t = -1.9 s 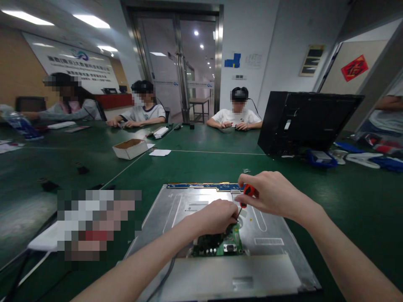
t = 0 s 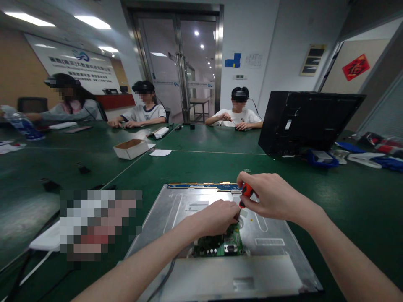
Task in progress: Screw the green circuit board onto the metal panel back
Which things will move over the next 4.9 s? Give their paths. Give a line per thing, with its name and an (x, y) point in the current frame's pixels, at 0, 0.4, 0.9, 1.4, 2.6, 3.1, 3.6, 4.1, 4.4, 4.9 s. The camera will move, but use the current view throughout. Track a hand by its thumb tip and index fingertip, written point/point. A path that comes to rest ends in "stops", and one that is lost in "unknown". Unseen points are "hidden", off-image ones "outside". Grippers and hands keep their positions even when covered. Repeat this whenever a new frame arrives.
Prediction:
orange and black screwdriver: (244, 199) (244, 200) (244, 201) (245, 201) (244, 199) (244, 200) (244, 200) (249, 194) (250, 193) (258, 196)
left hand: (234, 222)/(232, 224) (234, 221)/(233, 223) (235, 221)/(233, 223) (234, 222)/(233, 223) (235, 222)/(234, 222) (233, 221)/(232, 224) (234, 221)/(233, 224) (226, 206)/(228, 204) (206, 205)/(206, 208) (201, 210)/(207, 212)
right hand: (245, 198)/(241, 190) (246, 201)/(239, 190) (245, 199)/(240, 192) (248, 202)/(242, 195) (244, 198)/(240, 191) (246, 199)/(239, 190) (244, 198)/(241, 190) (250, 190)/(248, 182) (251, 189)/(250, 182) (259, 194)/(258, 187)

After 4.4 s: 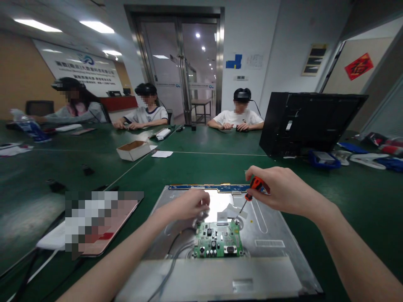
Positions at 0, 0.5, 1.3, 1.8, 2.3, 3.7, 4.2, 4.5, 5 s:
orange and black screwdriver: (250, 195) (257, 198) (264, 210) (263, 212) (261, 213) (264, 206) (262, 225) (258, 229) (256, 232)
left hand: (207, 206)/(207, 209) (202, 211)/(207, 214) (228, 260)/(244, 255) (231, 250)/(242, 248) (233, 262)/(245, 258) (236, 254)/(243, 258) (233, 254)/(243, 249) stops
right hand: (251, 190)/(249, 183) (258, 196)/(257, 189) (268, 208)/(269, 205) (267, 210)/(268, 206) (265, 212)/(267, 208) (269, 208)/(273, 198) (262, 221)/(263, 201) (256, 226)/(255, 205) (257, 232)/(255, 209)

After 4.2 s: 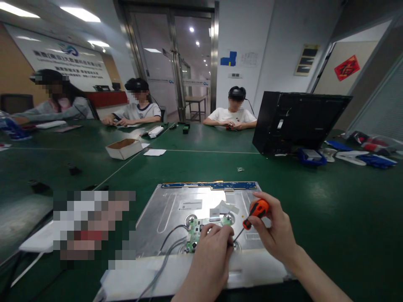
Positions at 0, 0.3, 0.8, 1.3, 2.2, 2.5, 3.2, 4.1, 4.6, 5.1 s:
orange and black screwdriver: (251, 220) (246, 223) (245, 226) (242, 228) (245, 228) (244, 227) (238, 222) (243, 225) stops
left hand: (224, 248)/(234, 243) (224, 248)/(235, 242) (225, 249)/(235, 243) (223, 255)/(236, 247) (224, 253)/(237, 246) (224, 250)/(236, 245) (233, 273)/(242, 260) (235, 272)/(240, 258) stops
right hand: (251, 216)/(252, 197) (245, 221)/(244, 201) (245, 226)/(244, 205) (246, 232)/(243, 209) (246, 236)/(252, 216) (244, 233)/(250, 216) (235, 223)/(234, 208) (243, 227)/(244, 208) stops

